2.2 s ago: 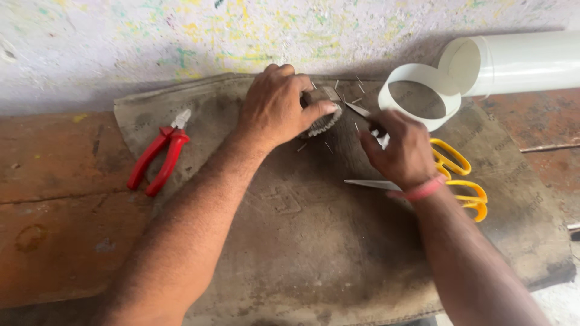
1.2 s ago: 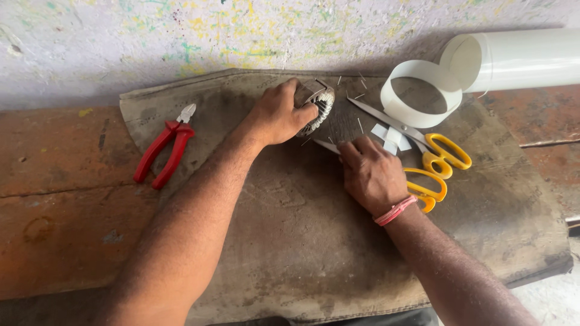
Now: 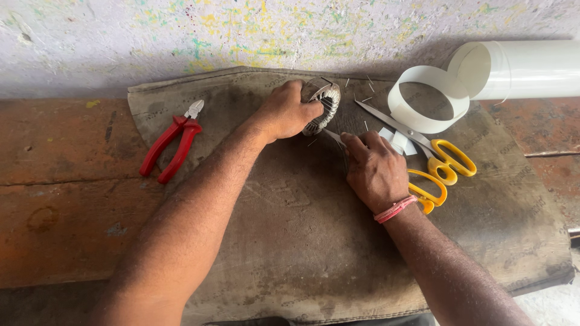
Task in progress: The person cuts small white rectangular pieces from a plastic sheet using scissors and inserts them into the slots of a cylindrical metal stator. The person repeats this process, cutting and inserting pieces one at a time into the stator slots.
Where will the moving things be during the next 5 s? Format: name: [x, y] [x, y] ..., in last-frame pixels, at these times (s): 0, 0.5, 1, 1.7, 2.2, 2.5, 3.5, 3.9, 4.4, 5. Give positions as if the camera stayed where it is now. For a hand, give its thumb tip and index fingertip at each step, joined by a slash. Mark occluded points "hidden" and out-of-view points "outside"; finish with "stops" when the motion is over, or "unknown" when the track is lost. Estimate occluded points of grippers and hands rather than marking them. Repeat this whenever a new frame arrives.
cylindrical metal stator: [320, 107] [321, 109] [321, 110] [320, 112] [320, 112] [324, 112] [320, 113] [309, 117] [317, 110] [324, 111]
yellow-handled scissors: [386, 168] [385, 169] [374, 172] [365, 181] [363, 182] [365, 183] [409, 170] [409, 168] [406, 171] [381, 177]
left hand: [320, 109]/[302, 90] [321, 110]/[305, 96] [319, 114]/[308, 104] [320, 118]/[303, 105] [321, 117]/[304, 107] [322, 120]/[305, 110] [309, 117]/[321, 87] [298, 103]/[326, 97] [330, 102]/[319, 98] [339, 105]/[318, 98]
right hand: [348, 152]/[343, 136] [347, 153]/[342, 137] [342, 150]/[331, 139] [339, 161]/[329, 139] [342, 163]/[329, 140] [338, 164]/[331, 137] [373, 160]/[364, 149] [373, 163]/[366, 150] [377, 163]/[355, 142] [349, 158]/[335, 139]

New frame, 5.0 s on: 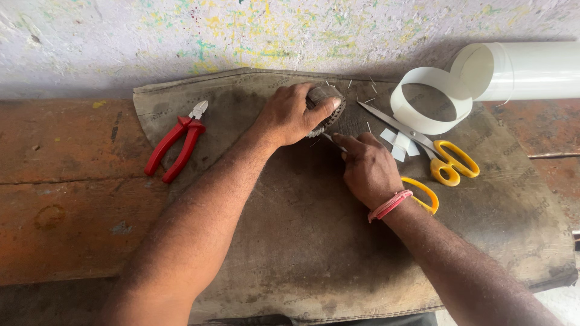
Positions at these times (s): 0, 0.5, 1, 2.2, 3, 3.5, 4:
yellow-handled scissors: [381, 174] [378, 173] [359, 184] [402, 173] stops
left hand: [339, 103]/[319, 96] [339, 103]/[316, 109] [338, 103]/[314, 104] [332, 106]/[319, 96] [332, 105]/[316, 103] [333, 107]/[310, 87] [336, 107]/[308, 108]
right hand: [349, 156]/[335, 137] [346, 155]/[334, 137] [334, 161]/[321, 134] [326, 132]/[331, 79] [322, 131]/[334, 77] [323, 133]/[335, 84] [324, 134]/[334, 87]

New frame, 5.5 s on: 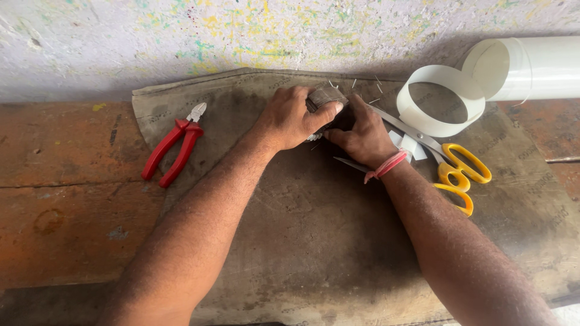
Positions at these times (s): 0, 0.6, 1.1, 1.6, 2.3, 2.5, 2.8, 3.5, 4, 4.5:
small white plastic piece: hidden hidden hidden hidden hidden hidden hidden [407, 152] [384, 146] [385, 149]
left hand: [339, 108]/[323, 105] [342, 109]/[324, 102] [342, 107]/[327, 101] [342, 106]/[327, 105] [329, 103]/[317, 88] [324, 89]/[314, 76] [320, 78]/[313, 82] [324, 81]/[314, 88] [325, 79]/[316, 83] [343, 95]/[340, 96]
right hand: [327, 135]/[340, 104] [346, 130]/[346, 100] [333, 144]/[333, 132] [331, 142]/[329, 137] [370, 112]/[375, 113] [408, 129]/[418, 118] [410, 153]/[412, 133] [406, 156]/[409, 144] [386, 153]/[398, 134] [380, 154]/[392, 137]

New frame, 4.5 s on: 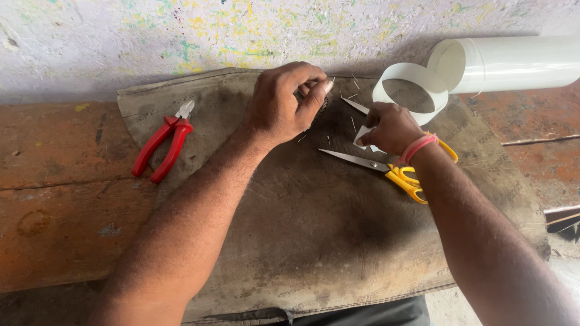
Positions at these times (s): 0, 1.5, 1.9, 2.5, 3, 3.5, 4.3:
yellow-handled scissors: [384, 168] [384, 168] [391, 163] [413, 156] stops
small white plastic piece: [364, 139] [359, 134] [353, 133] [352, 162] stops
left hand: [326, 85]/[324, 87] [351, 123]/[351, 119] [343, 130]/[347, 119] [347, 151]/[357, 122] [345, 151]/[349, 126] [340, 150]/[349, 134] [339, 153]/[351, 136]
right hand: [360, 143]/[370, 127] [369, 124]/[371, 124] [380, 170]/[387, 156] [360, 161]/[353, 143] [356, 157]/[347, 142] [356, 155]/[353, 148] [362, 160]/[353, 153]

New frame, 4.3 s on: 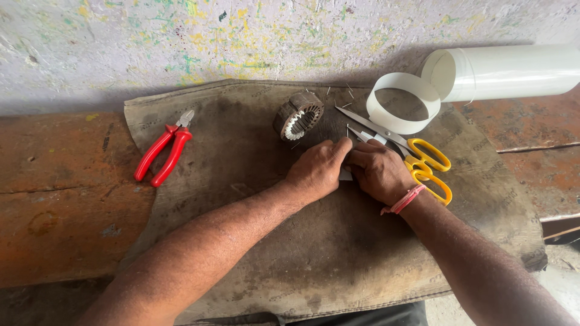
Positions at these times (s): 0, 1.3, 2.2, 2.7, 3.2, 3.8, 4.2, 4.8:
left hand: [333, 162]/[343, 146] [339, 173]/[347, 147] [341, 175]/[347, 145] [340, 178]/[349, 146] [342, 169]/[349, 148] [341, 172]/[347, 148] [342, 174]/[348, 147] [341, 167]/[347, 138]
right hand: [353, 168]/[345, 162] [347, 185]/[343, 159] [345, 183]/[346, 163] [361, 180]/[354, 160] [346, 176]/[343, 162] [347, 174]/[340, 156] [342, 186]/[339, 164] [347, 170]/[344, 156]

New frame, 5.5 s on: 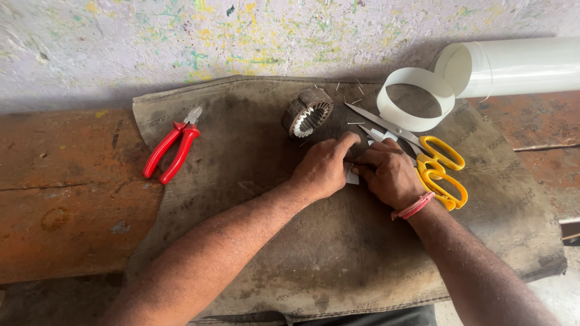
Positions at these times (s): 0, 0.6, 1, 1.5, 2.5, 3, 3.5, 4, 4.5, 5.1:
yellow-handled scissors: [414, 163] [414, 163] [412, 157] [434, 173] [416, 196] [414, 183] [412, 182] [414, 184] [422, 180] [406, 181]
small white plastic piece: [352, 175] [349, 179] [350, 173] [352, 173] [355, 166] [355, 165] [353, 166] [354, 166] [357, 161] [351, 158]
left hand: [344, 162]/[355, 140] [340, 164]/[353, 154] [342, 171]/[346, 160] [346, 163]/[347, 147] [340, 171]/[338, 168] [338, 181]/[330, 181] [338, 181]/[331, 181] [338, 183]/[331, 180] [355, 191]/[341, 157] [335, 166]/[356, 137]
right hand: [356, 171]/[354, 161] [362, 177]/[354, 172] [392, 151]/[395, 144] [391, 152]/[391, 141] [361, 170]/[380, 171] [363, 160]/[372, 160] [360, 162]/[368, 159] [363, 159]/[372, 159] [374, 167]/[369, 158] [371, 176]/[356, 158]

